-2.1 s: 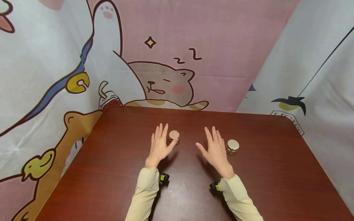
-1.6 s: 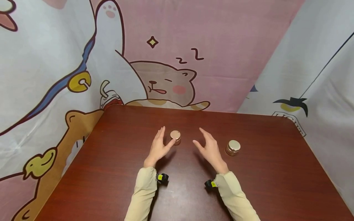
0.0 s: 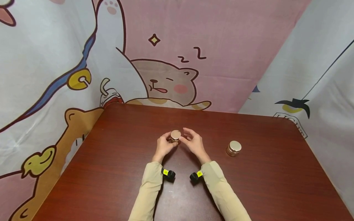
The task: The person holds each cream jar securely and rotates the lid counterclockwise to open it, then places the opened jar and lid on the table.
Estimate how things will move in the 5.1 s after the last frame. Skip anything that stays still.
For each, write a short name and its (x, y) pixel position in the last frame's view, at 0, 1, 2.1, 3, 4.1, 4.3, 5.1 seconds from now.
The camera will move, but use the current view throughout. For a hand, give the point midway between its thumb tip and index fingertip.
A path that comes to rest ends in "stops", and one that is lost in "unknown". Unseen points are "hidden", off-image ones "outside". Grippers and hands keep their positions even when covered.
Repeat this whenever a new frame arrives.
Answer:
small gold cream jar with white inner top: (175, 139) (177, 140) (191, 133) (202, 135) stops
round gold lid with white lining: (176, 134) (178, 135) (192, 128) (205, 128) stops
left hand: (179, 138) (183, 139) (196, 133) (207, 135) stops
right hand: (185, 134) (187, 133) (200, 128) (207, 129) (208, 133) (207, 132) (208, 129)

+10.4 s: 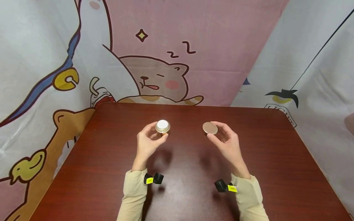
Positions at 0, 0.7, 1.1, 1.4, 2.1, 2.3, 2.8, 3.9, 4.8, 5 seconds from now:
small gold cream jar with white inner top: (163, 128) (150, 132) (147, 134) (146, 137) (145, 140) (145, 140) (144, 140) (143, 140) (143, 143) (144, 144)
round gold lid with white lining: (210, 128) (225, 135) (235, 140) (241, 145) (247, 150) (248, 151) (250, 153) (251, 162) (251, 165) (251, 165)
left hand: (167, 130) (154, 134) (151, 137) (150, 139) (149, 142) (149, 143) (148, 143) (147, 143) (147, 146) (147, 147)
right hand: (214, 130) (228, 137) (238, 141) (244, 147) (251, 152) (251, 152) (251, 153) (252, 162) (252, 165) (251, 166)

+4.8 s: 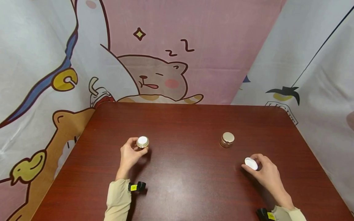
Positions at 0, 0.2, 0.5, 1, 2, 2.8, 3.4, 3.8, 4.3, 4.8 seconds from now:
left hand: (146, 145) (147, 146) (147, 147) (147, 149) (147, 150) (147, 148) (152, 137) (162, 132) (181, 132) (198, 134)

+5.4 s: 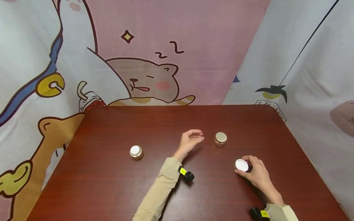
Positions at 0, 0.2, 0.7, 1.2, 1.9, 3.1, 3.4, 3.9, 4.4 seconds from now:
gold cream jar with gold cap: (220, 139) (220, 139) (220, 139) (220, 139) (217, 139) (196, 131) (190, 128) (185, 125) (184, 124)
left hand: (207, 136) (212, 137) (221, 142) (224, 142) (222, 143) (201, 134) (195, 131) (190, 129) (190, 127)

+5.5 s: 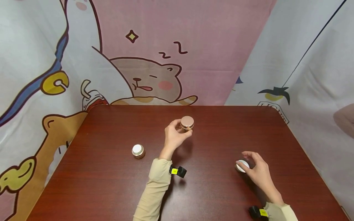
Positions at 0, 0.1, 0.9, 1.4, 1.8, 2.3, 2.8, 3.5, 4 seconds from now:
right hand: (245, 159) (242, 156) (223, 139) (209, 128) (199, 124) (194, 123) (194, 125) (196, 122) (197, 122)

